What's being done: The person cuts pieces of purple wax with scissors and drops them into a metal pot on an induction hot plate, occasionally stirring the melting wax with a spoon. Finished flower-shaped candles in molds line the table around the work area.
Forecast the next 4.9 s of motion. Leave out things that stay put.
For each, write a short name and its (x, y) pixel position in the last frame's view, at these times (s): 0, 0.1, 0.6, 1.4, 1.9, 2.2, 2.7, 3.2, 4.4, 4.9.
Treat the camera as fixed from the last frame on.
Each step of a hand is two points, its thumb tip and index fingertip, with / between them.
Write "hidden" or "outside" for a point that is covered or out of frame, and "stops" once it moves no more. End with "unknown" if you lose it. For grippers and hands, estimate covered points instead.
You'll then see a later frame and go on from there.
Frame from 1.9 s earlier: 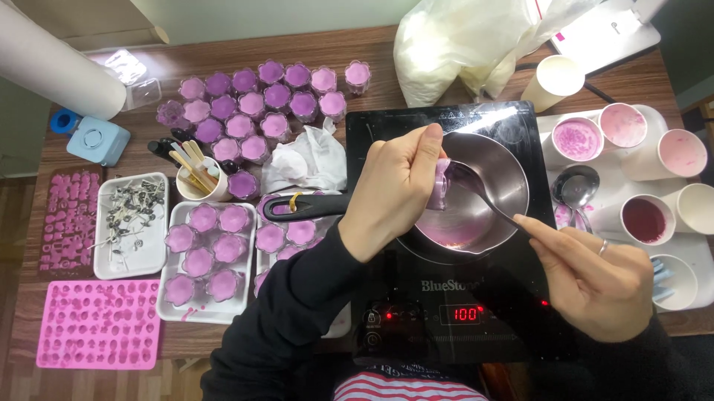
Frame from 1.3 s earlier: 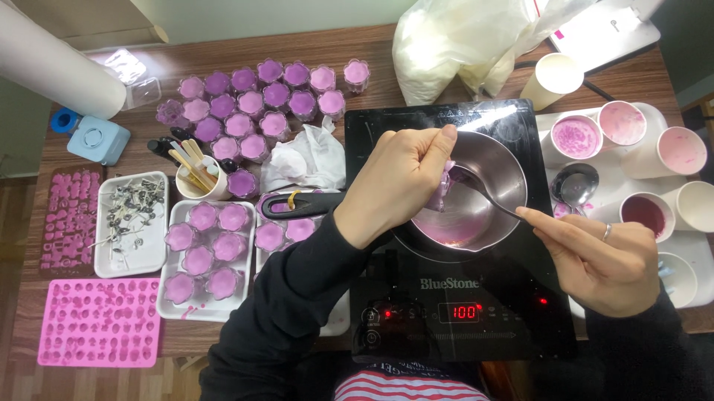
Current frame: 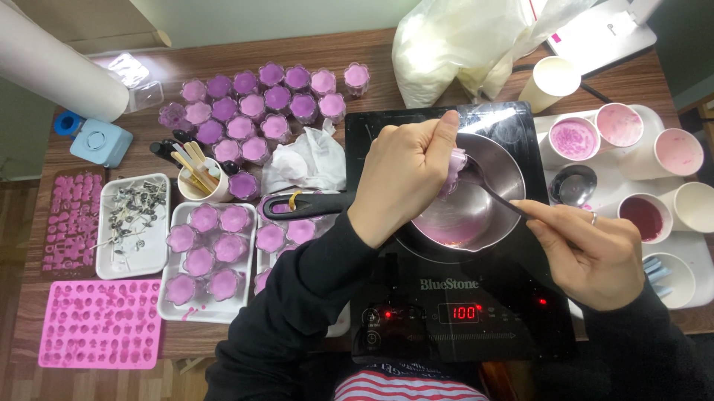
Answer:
flower-shaped cup of purple wax: (454, 169) (454, 171) (467, 172) (466, 165) (454, 149) (454, 149) (457, 152) (456, 156) (444, 146) (444, 152)
small metal spoon: (496, 195) (497, 195) (501, 196) (506, 201) (503, 195) (501, 192) (503, 188) (507, 176) (497, 191) (503, 179)
left hand: (454, 114)/(448, 162) (454, 116)/(447, 168) (475, 137)/(458, 163) (499, 160)/(478, 147) (477, 132)/(470, 153) (478, 134)/(471, 157) (480, 133)/(471, 154) (471, 131)/(469, 153) (437, 106)/(447, 129) (476, 127)/(461, 143)
right hand: (531, 221)/(523, 201) (528, 221)/(520, 199) (539, 219)/(526, 196) (527, 229)/(511, 202) (528, 213)/(516, 188) (530, 210)/(517, 187) (532, 205)/(519, 182) (549, 208)/(525, 176) (540, 229)/(521, 197) (536, 218)/(523, 184)

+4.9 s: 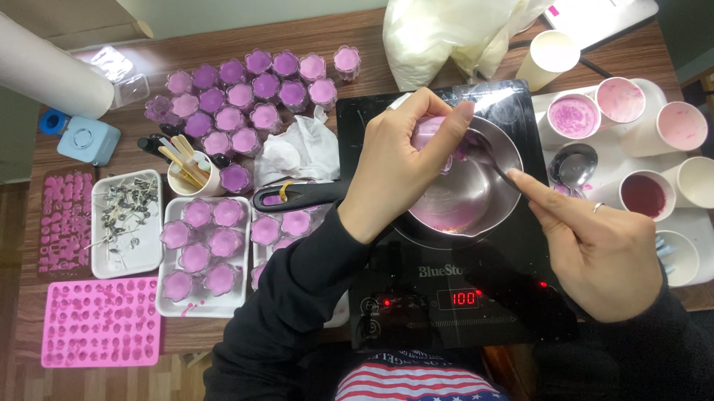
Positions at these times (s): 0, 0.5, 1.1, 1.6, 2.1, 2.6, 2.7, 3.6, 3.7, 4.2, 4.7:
flower-shaped cup of purple wax: (435, 140) (452, 151) (460, 143) (461, 148) (460, 150) (451, 143) (445, 142) (466, 175) (466, 175) (476, 181) (438, 164)
small metal spoon: (498, 167) (492, 186) (492, 181) (491, 177) (492, 172) (492, 168) (500, 163) (510, 191) (510, 191) (510, 194) (515, 178)
left hand: (468, 113)/(453, 131) (451, 104)/(450, 133) (452, 102)/(449, 138) (454, 101)/(444, 144) (448, 109)/(441, 148) (454, 87)/(445, 136) (472, 94)/(447, 133) (488, 209)/(486, 142) (481, 203)/(481, 138) (480, 203)/(482, 140) (459, 185)/(416, 125)
right hand: (532, 207)/(518, 172) (536, 222)/(515, 186) (546, 212)/(511, 178) (568, 206)/(511, 173) (564, 193)/(519, 175) (568, 185)/(521, 165) (563, 187)/(527, 158) (542, 222)/(522, 185) (551, 228)/(523, 188) (544, 228)/(526, 194) (561, 226)/(535, 189)

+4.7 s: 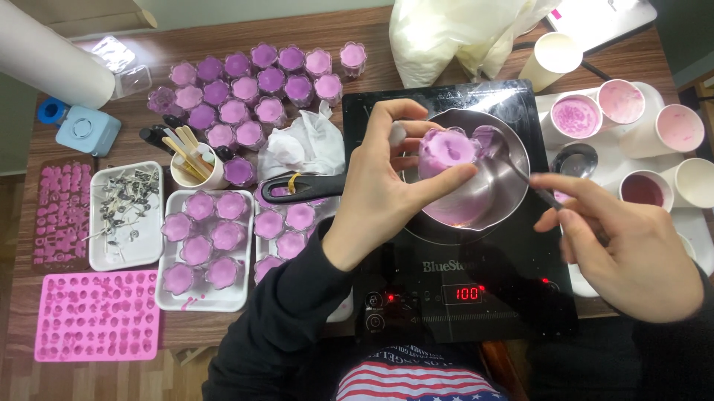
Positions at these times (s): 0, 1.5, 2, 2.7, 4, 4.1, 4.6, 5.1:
flower-shaped cup of purple wax: (446, 154) (359, 254) (381, 251) (385, 246) (346, 250) (336, 256) (330, 262) (332, 265)
small metal spoon: (519, 172) (490, 167) (495, 185) (466, 181) (452, 190) (452, 193) (461, 192) (450, 198)
left hand: (467, 174)/(425, 115) (372, 275)/(334, 243) (395, 273)/(347, 249) (396, 270)/(354, 244) (358, 267)/(319, 253) (348, 272)/(310, 262) (338, 276)/(319, 252) (341, 279)/(318, 265)
right hand: (564, 219)/(538, 182) (537, 177)/(532, 167) (542, 203)/(533, 185) (503, 224)/(490, 204) (487, 243)/(478, 221) (487, 250)/(477, 229) (499, 229)/(503, 211) (474, 241)/(479, 228)

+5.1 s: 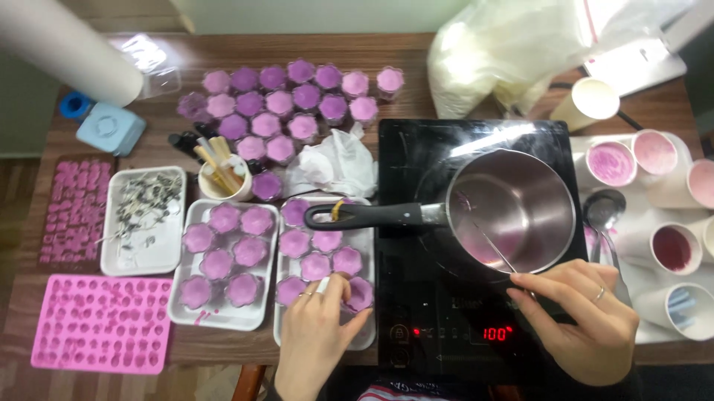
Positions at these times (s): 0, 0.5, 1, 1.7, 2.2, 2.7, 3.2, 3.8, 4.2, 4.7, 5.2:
flower-shaped cup of purple wax: (358, 294) (362, 295) (366, 298) (386, 298) stops
small metal spoon: (489, 239) (487, 233) (502, 238) (538, 233) stops
left hand: (365, 309)/(344, 294) (370, 310)/(352, 294) (371, 315)/(354, 280) (537, 348)/(537, 329) (637, 397)/(664, 381) outside outside outside outside outside outside
right hand: (513, 287)/(521, 276) (499, 284)/(507, 277) (502, 297)/(509, 286) (543, 335)/(558, 318) (640, 382)/(664, 377) outside outside outside outside outside outside

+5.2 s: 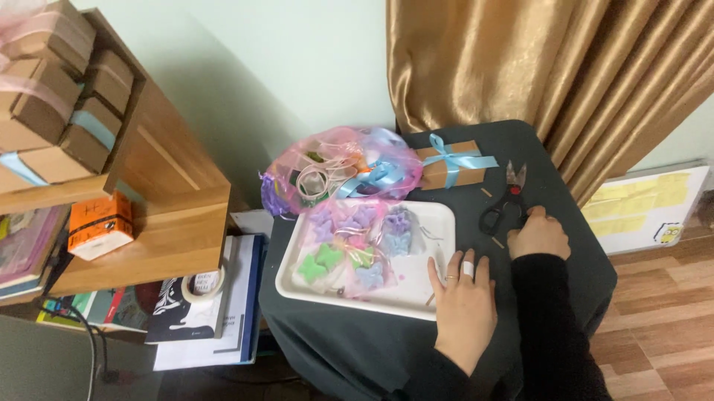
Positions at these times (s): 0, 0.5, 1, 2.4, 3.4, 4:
black scissors with red pivot: (512, 203) (499, 241) (413, 261) outside outside outside
left hand: (490, 285)/(481, 259) (505, 263)/(482, 240) (446, 297)/(444, 289) outside outside outside
right hand: (518, 232)/(533, 216) (501, 265)/(506, 265) (434, 309)/(446, 281) outside outside outside

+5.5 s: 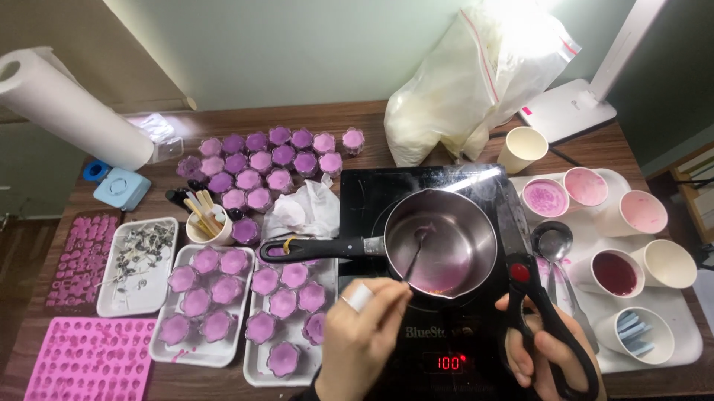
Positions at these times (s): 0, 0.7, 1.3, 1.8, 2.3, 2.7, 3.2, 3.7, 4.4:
flower-shaped cup of purple wax: (315, 327) (315, 327) (315, 327) (315, 327) (315, 327) (311, 332) (327, 314) (392, 254) (401, 235)
small metal spoon: (414, 258) (413, 250) (395, 248) stops
black scissors with red pivot: (522, 278) (527, 281) (434, 289) (378, 316) (339, 325) (338, 322) (421, 325) (488, 297) (490, 291)
left hand: (408, 295)/(400, 287) (375, 244)/(366, 230) (402, 319)/(403, 295) (317, 360)/(306, 336) (303, 352)/(277, 315) (304, 349)/(275, 313) (322, 344)/(278, 292) (401, 274)/(381, 220) (389, 242)/(403, 201)
right hand: (543, 333)/(502, 299) (544, 332)/(505, 300) (443, 340)/(424, 309) (381, 367)/(372, 329) (344, 376)/(336, 340) (338, 374)/(332, 335) (430, 378)/(425, 321) (495, 340)/(496, 289) (508, 332)/(506, 277)

